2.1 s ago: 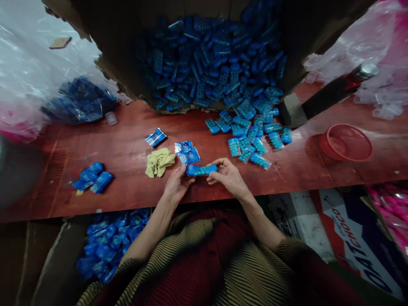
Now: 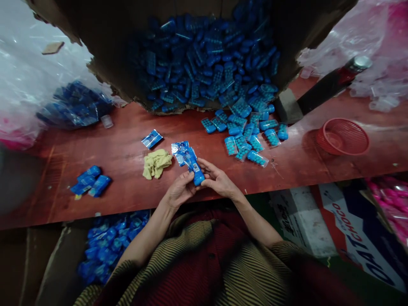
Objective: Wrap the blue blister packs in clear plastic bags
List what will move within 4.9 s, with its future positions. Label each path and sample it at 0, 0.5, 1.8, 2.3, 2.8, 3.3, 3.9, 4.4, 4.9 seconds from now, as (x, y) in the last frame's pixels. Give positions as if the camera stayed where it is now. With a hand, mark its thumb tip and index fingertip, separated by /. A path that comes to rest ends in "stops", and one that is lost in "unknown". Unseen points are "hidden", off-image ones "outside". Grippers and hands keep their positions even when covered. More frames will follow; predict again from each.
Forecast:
blue blister pack: (198, 175) (200, 175) (197, 175) (193, 172) (116, 173) stops
blue printed plastic sleeve: (196, 173) (197, 173) (193, 173) (191, 171) (114, 174) stops
crumpled yellow cloth: (157, 163) (157, 163) (157, 163) (157, 163) (157, 163) (159, 158) (164, 161) (163, 156) (162, 160)
left hand: (198, 171)/(201, 171) (200, 174)/(203, 174) (198, 172)/(201, 170) (197, 171)/(200, 170) (112, 175)/(89, 169) (169, 165)/(156, 154) (163, 172)/(162, 162) (170, 169)/(165, 159) (186, 170)/(182, 165)
right hand: (200, 185)/(195, 159) (205, 178)/(199, 160) (202, 179)/(200, 158) (199, 176)/(197, 162) (189, 164)/(186, 155) (190, 173)/(186, 160) (178, 176)/(173, 166) (192, 166)/(191, 161) (191, 167)/(187, 166)

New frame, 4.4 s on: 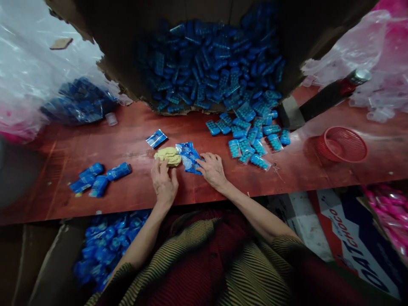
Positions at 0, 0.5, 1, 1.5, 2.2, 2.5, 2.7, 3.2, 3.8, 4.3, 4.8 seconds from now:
blue blister pack: (235, 149) (235, 149) (235, 149) (235, 149) (230, 149) (220, 152) (215, 156) (213, 161) (214, 165) (207, 172) (203, 178)
blue printed plastic sleeve: (193, 167) (191, 166) (193, 171) (197, 167) (198, 168) (197, 169) (197, 170) (196, 169) (196, 170) (200, 170) (200, 175)
left hand: (174, 170)/(169, 160) (191, 171)/(186, 166) (193, 170)/(191, 172) (198, 167)/(196, 168) (193, 170)/(192, 176) (192, 169)/(193, 174) (192, 168)/(193, 173) (192, 170)/(195, 175) (191, 172)/(191, 175) (193, 166)/(193, 167) (196, 170)/(199, 165)
right hand: (196, 168)/(195, 163) (195, 168)/(191, 168) (196, 170)/(194, 171) (197, 164)/(198, 172) (224, 153)/(226, 146) (219, 150)/(217, 139) (218, 157)/(217, 143) (214, 163)/(215, 149) (214, 170)/(217, 156) (204, 179)/(208, 170) (201, 184)/(206, 161)

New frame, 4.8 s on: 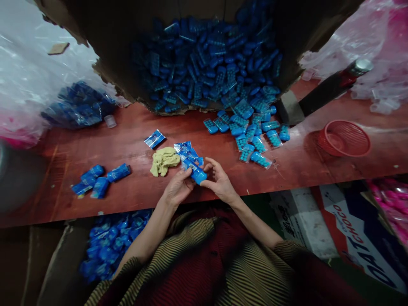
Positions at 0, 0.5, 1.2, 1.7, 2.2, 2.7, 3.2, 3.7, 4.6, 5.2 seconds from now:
blue blister pack: (200, 176) (200, 177) (201, 178) (191, 178) (109, 193) stops
blue printed plastic sleeve: (197, 173) (199, 175) (200, 176) (190, 176) (109, 193) stops
bunch of blue plastic sleeves: (187, 153) (187, 153) (187, 153) (187, 153) (187, 153) (184, 156) (183, 153) (186, 157) (178, 150) (180, 150)
left hand: (193, 168)/(196, 163) (199, 169)/(204, 169) (198, 170)/(204, 173) (189, 176)/(194, 174) (136, 180)/(133, 172) (188, 165)/(186, 160) (187, 161)/(181, 155) (187, 162)/(183, 149) (182, 155)/(183, 158) (183, 154)/(183, 157)
right hand: (199, 182)/(203, 159) (198, 188)/(196, 160) (199, 187)/(196, 163) (194, 187)/(192, 166) (195, 167)/(198, 162) (192, 166)/(192, 159) (191, 164)/(184, 147) (191, 164)/(190, 156) (185, 159)/(182, 156) (183, 156)/(181, 155)

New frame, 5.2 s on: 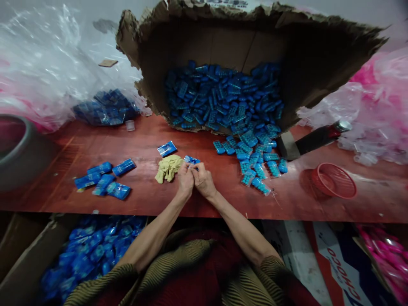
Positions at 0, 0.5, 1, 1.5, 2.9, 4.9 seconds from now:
crumpled yellow cloth: (168, 168) (168, 168) (168, 168) (168, 168) (182, 153) (144, 165)
bunch of blue plastic sleeves: (193, 162) (193, 163) (195, 166) (196, 169) (196, 165) (196, 165)
left hand: (193, 166)/(192, 169) (192, 164)/(192, 167) (190, 164)/(190, 166) (191, 176)/(192, 161) (182, 159)/(179, 155) (133, 167)/(128, 155)
right hand: (192, 168)/(190, 167) (197, 164)/(195, 166) (201, 167)/(199, 162) (201, 177)/(201, 167) (213, 173)/(210, 165) (148, 171)/(147, 159)

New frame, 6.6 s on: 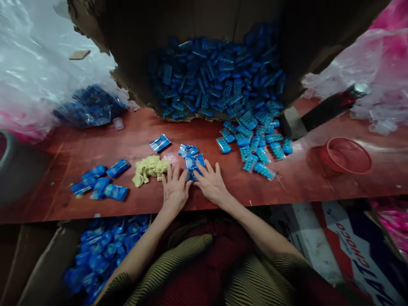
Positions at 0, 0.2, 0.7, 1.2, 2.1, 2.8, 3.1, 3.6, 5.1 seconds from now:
blue blister pack: (223, 145) (223, 145) (223, 145) (223, 145) (223, 145) (215, 160) (207, 175) (207, 178) (203, 187)
blue printed plastic sleeve: (193, 173) (195, 176) (193, 171) (190, 179) (197, 177) (192, 178) (191, 175) (193, 177) (200, 182)
left hand: (190, 181)/(187, 170) (191, 182)/(190, 170) (187, 179)/(177, 168) (192, 178)/(190, 181) (193, 174)/(189, 179) (189, 175)/(190, 177) (187, 172)/(188, 175) (187, 172)/(187, 176) (199, 181)/(205, 175)
right hand: (196, 182)/(193, 171) (196, 183)/(194, 173) (199, 175)/(197, 172) (194, 176)/(191, 177) (201, 167)/(202, 178) (217, 164)/(216, 159) (210, 181)/(207, 171) (212, 184)/(206, 177) (202, 197)/(200, 167)

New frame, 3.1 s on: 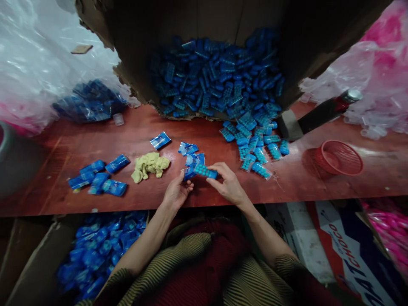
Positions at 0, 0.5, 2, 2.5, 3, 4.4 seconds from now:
blue blister pack: (206, 172) (206, 175) (203, 183) (203, 183) (202, 181) (199, 180)
blue printed plastic sleeve: (190, 173) (192, 174) (199, 179) (198, 180) (197, 179) (195, 178)
left hand: (186, 170)/(187, 173) (186, 169)/(186, 173) (198, 178)/(204, 172) (199, 178)/(203, 179) (201, 180)/(204, 177) (200, 176)/(201, 175)
right hand: (209, 178)/(206, 169) (211, 181)/(205, 174) (201, 193)/(199, 164) (202, 188)/(200, 166) (204, 185)/(201, 165) (202, 185)/(198, 170)

